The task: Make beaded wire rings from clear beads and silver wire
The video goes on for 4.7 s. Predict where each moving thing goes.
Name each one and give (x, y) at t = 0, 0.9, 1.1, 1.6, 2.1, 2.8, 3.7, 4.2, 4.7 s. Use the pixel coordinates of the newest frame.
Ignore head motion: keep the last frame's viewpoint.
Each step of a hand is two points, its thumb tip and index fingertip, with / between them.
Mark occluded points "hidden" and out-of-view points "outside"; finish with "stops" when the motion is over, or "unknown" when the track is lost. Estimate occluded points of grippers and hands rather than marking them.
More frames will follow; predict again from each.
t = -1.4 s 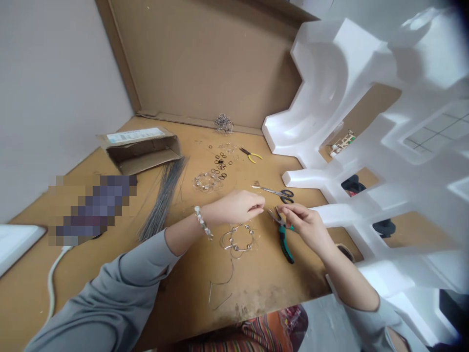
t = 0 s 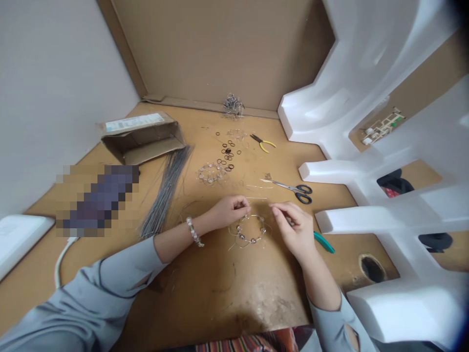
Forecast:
left hand: (252, 210)/(248, 215) (254, 210)/(254, 208) (255, 211)/(261, 207) (256, 221)/(258, 217) (254, 210)/(254, 209) (254, 215)/(260, 217) (247, 212)/(248, 218) (250, 213)/(251, 219) (251, 219)/(248, 222)
right hand: (275, 211)/(268, 210) (265, 221)/(259, 224) (263, 221)/(257, 224) (260, 219)/(259, 219) (257, 227)/(258, 231) (261, 219)/(258, 222) (259, 218)/(258, 222) (255, 220)/(255, 218) (258, 224)/(256, 218)

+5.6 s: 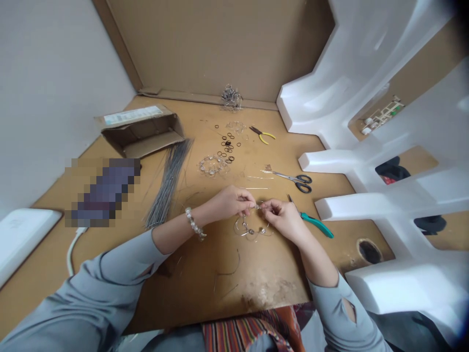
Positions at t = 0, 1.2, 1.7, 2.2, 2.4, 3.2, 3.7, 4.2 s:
left hand: (254, 204)/(255, 209) (253, 204)/(253, 209) (252, 205)/(251, 207) (255, 200)/(253, 203) (257, 199)/(254, 199) (256, 204)/(255, 208) (259, 200)/(255, 205) (260, 205)/(255, 209)
right hand: (265, 211)/(260, 211) (266, 214)/(262, 215) (265, 212)/(261, 212) (265, 212)/(262, 212) (263, 212)/(261, 214) (259, 213)/(258, 214) (258, 213)/(260, 215) (284, 221)/(287, 207)

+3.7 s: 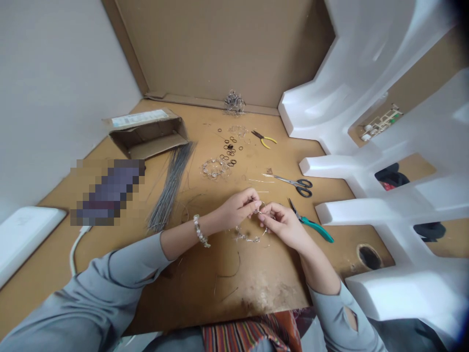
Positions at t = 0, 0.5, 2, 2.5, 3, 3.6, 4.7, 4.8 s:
green-handled needle-nose pliers: (308, 222) (308, 222) (304, 249) (300, 253) (297, 252) (298, 254) (303, 247) (306, 248)
beaded silver wire ring: (250, 225) (251, 227) (241, 248) (235, 254) (234, 254) (236, 253) (248, 237) (249, 235)
left hand: (261, 203)/(257, 208) (262, 208)/(257, 212) (265, 222)/(258, 224) (265, 234)/(257, 233) (265, 234)/(256, 232) (266, 233)/(257, 231) (264, 214)/(260, 219) (262, 211)/(261, 216)
right hand: (260, 216)/(261, 218) (285, 224)/(288, 211) (327, 268)/(311, 263) (326, 270)/(314, 268) (317, 266)/(309, 268) (321, 272)/(310, 271) (320, 262)/(317, 263) (322, 263)/(319, 263)

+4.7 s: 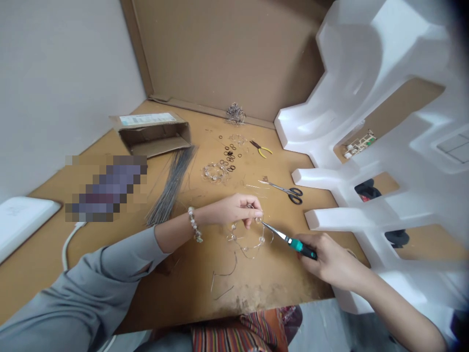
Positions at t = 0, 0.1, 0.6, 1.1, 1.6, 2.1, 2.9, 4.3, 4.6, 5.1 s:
green-handled needle-nose pliers: (296, 244) (299, 245) (301, 243) (304, 235) (288, 231) (288, 234) (288, 234) (292, 232) stops
beaded silver wire ring: (248, 235) (249, 232) (250, 230) (252, 224) (255, 226) (257, 227) (257, 226) (261, 224) stops
left hand: (263, 214)/(259, 219) (262, 211)/(260, 217) (260, 207)/(258, 213) (258, 203)/(256, 209) (260, 204)/(258, 210) (262, 204)/(260, 210) (262, 204)/(259, 209) (262, 211)/(261, 212) (259, 212)/(260, 214) (261, 212)/(259, 216)
right hand: (309, 258)/(307, 259) (311, 259)/(308, 259) (314, 256)/(306, 256) (315, 246)/(304, 227) (297, 240)/(295, 223) (297, 242)/(296, 224) (297, 241)/(297, 224) (299, 239)/(301, 221) (302, 238)/(301, 219) (306, 237)/(302, 219)

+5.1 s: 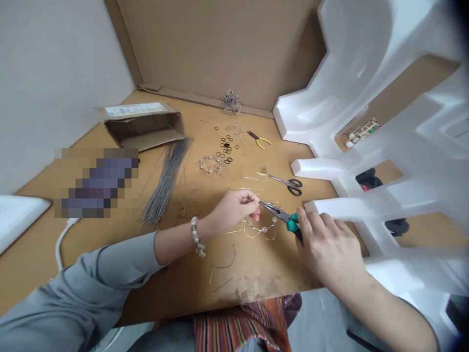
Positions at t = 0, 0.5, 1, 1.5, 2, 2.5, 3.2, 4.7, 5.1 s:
green-handled needle-nose pliers: (292, 223) (296, 229) (292, 218) (284, 216) stops
beaded silver wire ring: (260, 218) (256, 213) (260, 216) (258, 212) (254, 211) (254, 212) (253, 206) (250, 215) (251, 219)
left hand: (259, 205)/(257, 209) (257, 202)/(254, 205) (261, 201)/(257, 205) (262, 200)/(256, 203) (260, 199)/(257, 205) (255, 193)/(254, 194) (250, 191)/(247, 194) (252, 201)/(252, 201) (252, 206)/(250, 206)
right hand: (305, 229)/(301, 210) (308, 238)/(303, 220) (292, 222)/(295, 214) (283, 220)/(287, 210) (274, 203)/(268, 197) (262, 196)/(259, 199) (265, 194)/(263, 191) (256, 198)/(254, 204) (276, 190)/(273, 189)

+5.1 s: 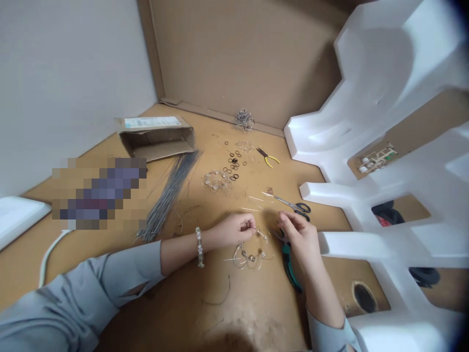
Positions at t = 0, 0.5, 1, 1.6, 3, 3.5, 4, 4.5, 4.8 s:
green-handled needle-nose pliers: (287, 254) (287, 254) (287, 254) (287, 254) (287, 254) (287, 254) (292, 248) (321, 240) (320, 237)
short silver wire piece: (256, 198) (256, 198) hidden hidden (264, 200) (266, 197) (271, 198) (274, 209) (275, 217)
left hand: (254, 232)/(252, 232) (253, 231)/(253, 230) (250, 202)/(258, 199) (258, 198)/(257, 203) (276, 199)/(266, 201) (273, 202)/(265, 204) (276, 207)/(270, 208) (277, 216)/(271, 218) (280, 220)/(272, 223)
right hand: (282, 218)/(278, 215) (267, 200)/(266, 203) (268, 209)/(262, 207) (271, 203)/(264, 203) (277, 207)/(274, 204) (279, 203)/(278, 201) (299, 274)/(296, 247) (323, 246)/(324, 230) (326, 238)/(322, 222)

